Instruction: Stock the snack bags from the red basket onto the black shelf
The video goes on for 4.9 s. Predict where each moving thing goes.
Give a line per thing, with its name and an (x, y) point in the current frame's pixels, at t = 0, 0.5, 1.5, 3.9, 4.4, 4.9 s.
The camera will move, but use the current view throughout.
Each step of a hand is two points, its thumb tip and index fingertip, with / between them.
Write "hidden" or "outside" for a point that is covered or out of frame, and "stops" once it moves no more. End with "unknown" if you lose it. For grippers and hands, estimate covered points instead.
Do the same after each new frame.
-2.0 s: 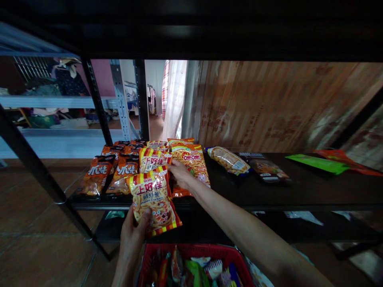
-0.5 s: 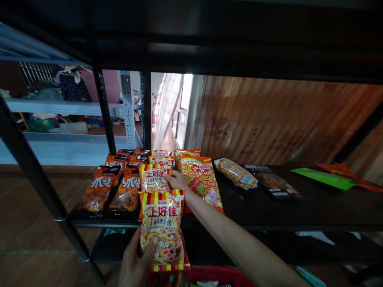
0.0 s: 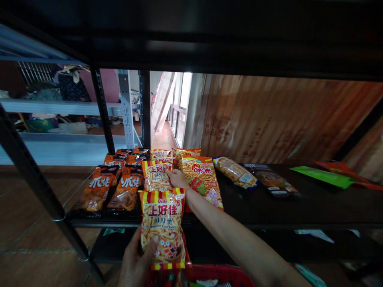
yellow striped Oishi prawn cracker bag: (163, 228) (165, 227) (157, 223) (162, 200) (164, 193) (163, 193)
yellow striped Oishi prawn cracker bag: (158, 175) (158, 175) (156, 174) (164, 160) stops
left hand: (158, 233)/(152, 222) (161, 232)/(155, 222) (152, 229)/(146, 218) (156, 201)/(152, 197) (158, 193)/(153, 191) (158, 193)/(152, 189)
right hand: (167, 171)/(167, 178) (168, 170)/(167, 176) (171, 172)/(169, 167) unknown

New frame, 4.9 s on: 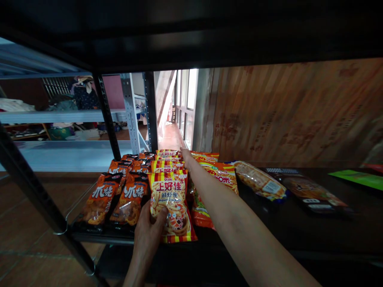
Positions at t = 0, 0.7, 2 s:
yellow striped Oishi prawn cracker bag: (170, 206) (169, 203) (165, 196)
left hand: (163, 207)/(158, 201) (162, 205)/(154, 198) (157, 211)/(148, 192)
right hand: (181, 144)/(176, 149) (173, 153)/(176, 156) (178, 236)/(172, 214)

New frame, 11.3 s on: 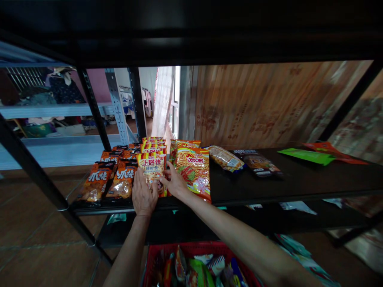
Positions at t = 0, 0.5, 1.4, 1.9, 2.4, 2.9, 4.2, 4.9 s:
left hand: (153, 181)/(140, 168) (155, 180)/(143, 167) (150, 181)/(143, 169) (150, 182)/(142, 169) (147, 195)/(142, 182) (150, 202)/(142, 189) (149, 198)/(141, 185) (154, 193)/(144, 180)
right hand: (161, 178)/(165, 162) (161, 179)/(166, 159) (161, 200)/(156, 181) (159, 211)/(155, 192) (162, 211)/(155, 197) (166, 213)/(160, 201) (189, 231)/(181, 213) (167, 166)/(166, 165)

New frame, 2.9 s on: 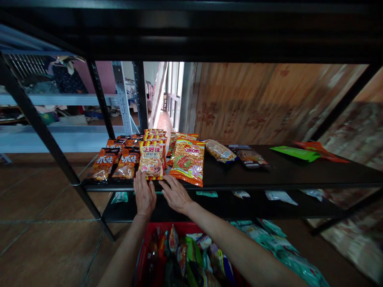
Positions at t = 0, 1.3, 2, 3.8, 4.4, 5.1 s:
left hand: (151, 182)/(145, 172) (150, 179)/(144, 168) (155, 176)/(147, 164) (153, 177)/(146, 166) (185, 254)/(188, 242) (183, 277)/(185, 262)
right hand: (164, 192)/(159, 183) (183, 204)/(177, 191) (167, 154)/(166, 154) unknown

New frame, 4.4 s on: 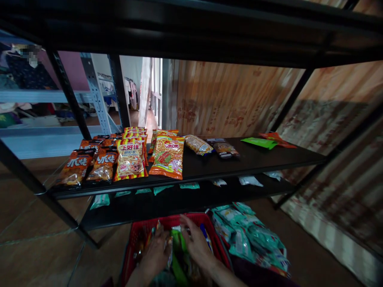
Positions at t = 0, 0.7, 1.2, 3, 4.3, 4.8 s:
orange Mimi snack bag: (168, 156) (168, 156) (167, 156) (173, 149) (173, 142) (171, 143)
left hand: (167, 244)/(171, 232) (166, 265)/(169, 251) (157, 250)/(160, 237) (166, 159)/(162, 158) unknown
right hand: (183, 227)/(179, 217) (197, 236)/(192, 235) (180, 155)/(185, 154) (179, 157)/(184, 149) (177, 150)/(178, 148) unknown

